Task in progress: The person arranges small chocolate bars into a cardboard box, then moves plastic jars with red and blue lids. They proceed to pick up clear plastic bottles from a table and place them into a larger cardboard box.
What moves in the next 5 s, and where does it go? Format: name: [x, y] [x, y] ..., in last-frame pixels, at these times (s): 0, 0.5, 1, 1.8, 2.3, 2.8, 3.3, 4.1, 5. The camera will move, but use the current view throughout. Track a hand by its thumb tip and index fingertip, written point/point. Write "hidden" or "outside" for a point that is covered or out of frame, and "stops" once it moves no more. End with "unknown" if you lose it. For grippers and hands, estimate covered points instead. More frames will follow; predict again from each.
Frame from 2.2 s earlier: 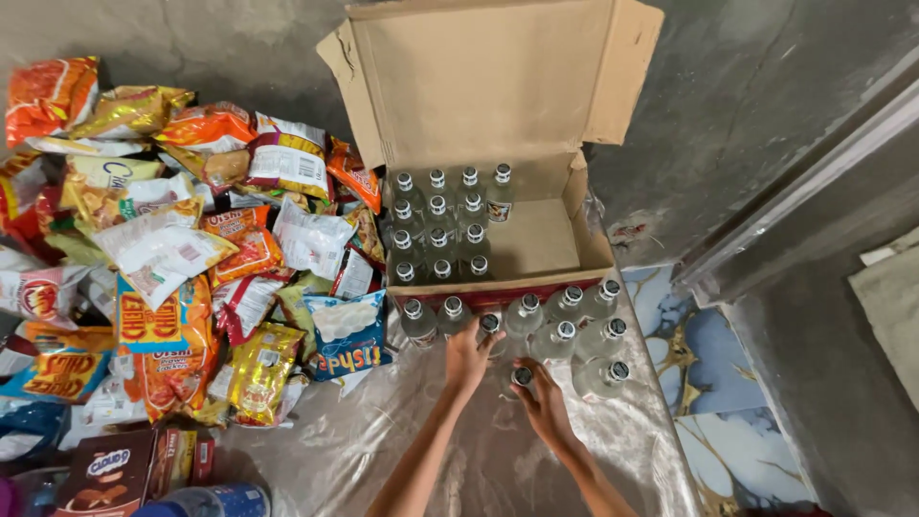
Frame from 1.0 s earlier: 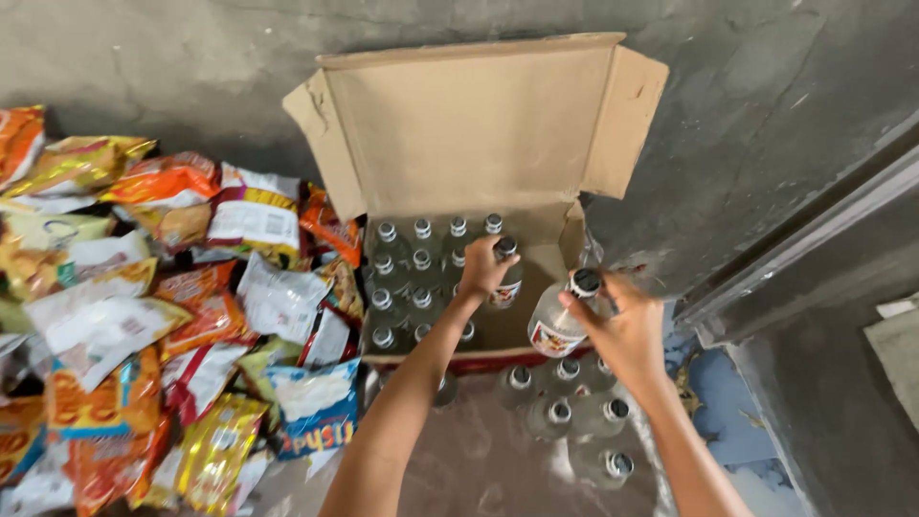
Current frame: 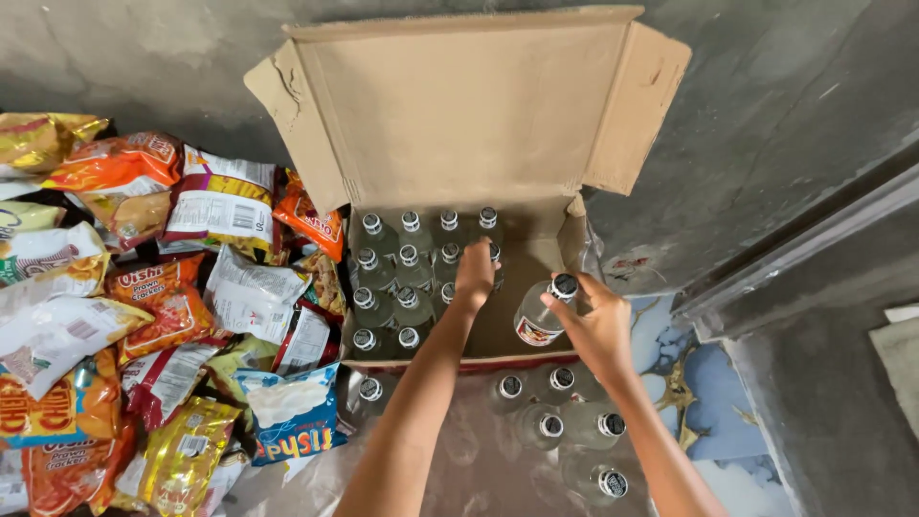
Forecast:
clear bottle with dark cap: [544, 312] [522, 298] [506, 286] [506, 286] [497, 287] stops
clear bottle with dark cap: [369, 396] [369, 396] [369, 396] [369, 396] [369, 396] [369, 396] [374, 393] [394, 461] [514, 333]
clear bottle with dark cap: [434, 386] [434, 386] [434, 386] [434, 386] [434, 386] [434, 386] [418, 390] [474, 499] [640, 367]
left hand: [494, 263]/[490, 247] [485, 307]/[471, 276] [491, 314]/[470, 275] [491, 315]/[473, 275] [444, 359]/[429, 328] [381, 399]/[357, 375] [388, 374]/[374, 357] [403, 426]/[382, 411] [519, 312]/[505, 291]
right hand: [548, 295]/[559, 275] [517, 284]/[529, 268] [502, 278]/[509, 259] [498, 286]/[507, 262] [504, 326]/[510, 289] [434, 397]/[441, 368] [414, 380]/[421, 354] [466, 474]/[480, 450] [636, 336]/[655, 309]

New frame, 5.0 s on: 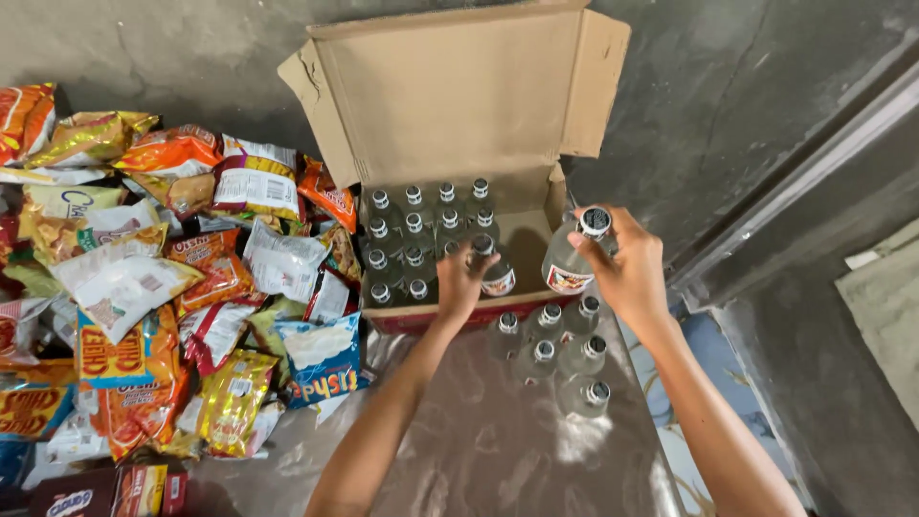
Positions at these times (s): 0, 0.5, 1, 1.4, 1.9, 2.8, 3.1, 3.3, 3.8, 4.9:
clear bottle with dark cap: [491, 267] [496, 268] [485, 288] stops
clear bottle with dark cap: [574, 254] [547, 228] [528, 223] [522, 208] [512, 201] [504, 201] [508, 208] stops
clear bottle with dark cap: [586, 396] [586, 396] [586, 396] [586, 396] [586, 396] [586, 396] [586, 396] [586, 396] [586, 396] [569, 411]
left hand: [496, 256]/[484, 240] [504, 267]/[495, 253] [495, 294]/[491, 278] [506, 289]/[495, 267] [508, 233]/[487, 207] [502, 235]/[481, 205] [503, 240]/[486, 201] [511, 250]/[494, 206] [525, 336]/[517, 301] [548, 350]/[534, 329]
right hand: [573, 236]/[585, 215] [540, 212]/[550, 198] [523, 204]/[533, 196] [515, 197]/[525, 182] [506, 193]/[517, 180] [497, 194]/[510, 181] [496, 211]/[520, 184] [510, 218]/[535, 188] [558, 330]/[571, 296] [573, 408]/[585, 392]

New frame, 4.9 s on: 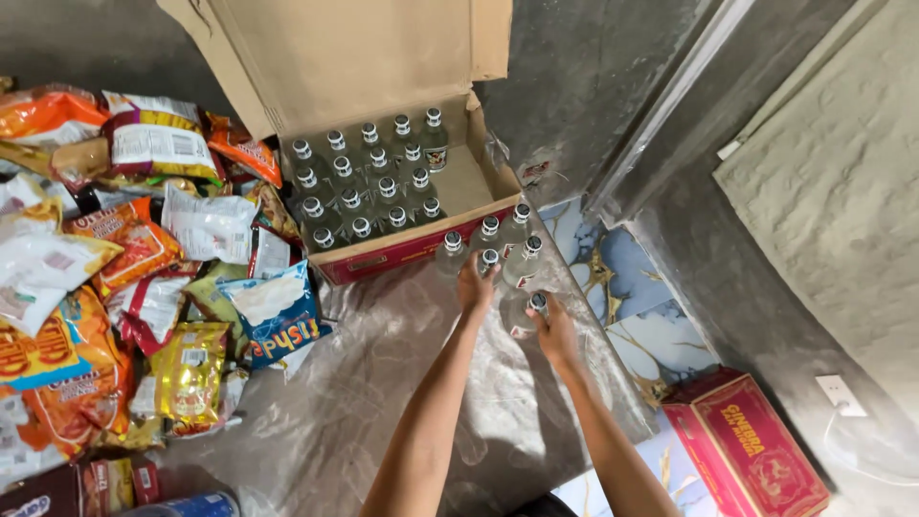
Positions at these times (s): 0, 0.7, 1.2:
clear bottle with dark cap: [484, 271] [473, 310] [481, 306]
left hand: [499, 265]/[483, 249] [488, 308]/[469, 292] [491, 300]/[473, 285]
right hand: [529, 308]/[537, 293] [526, 332]/[524, 311] [533, 323]/[530, 302]

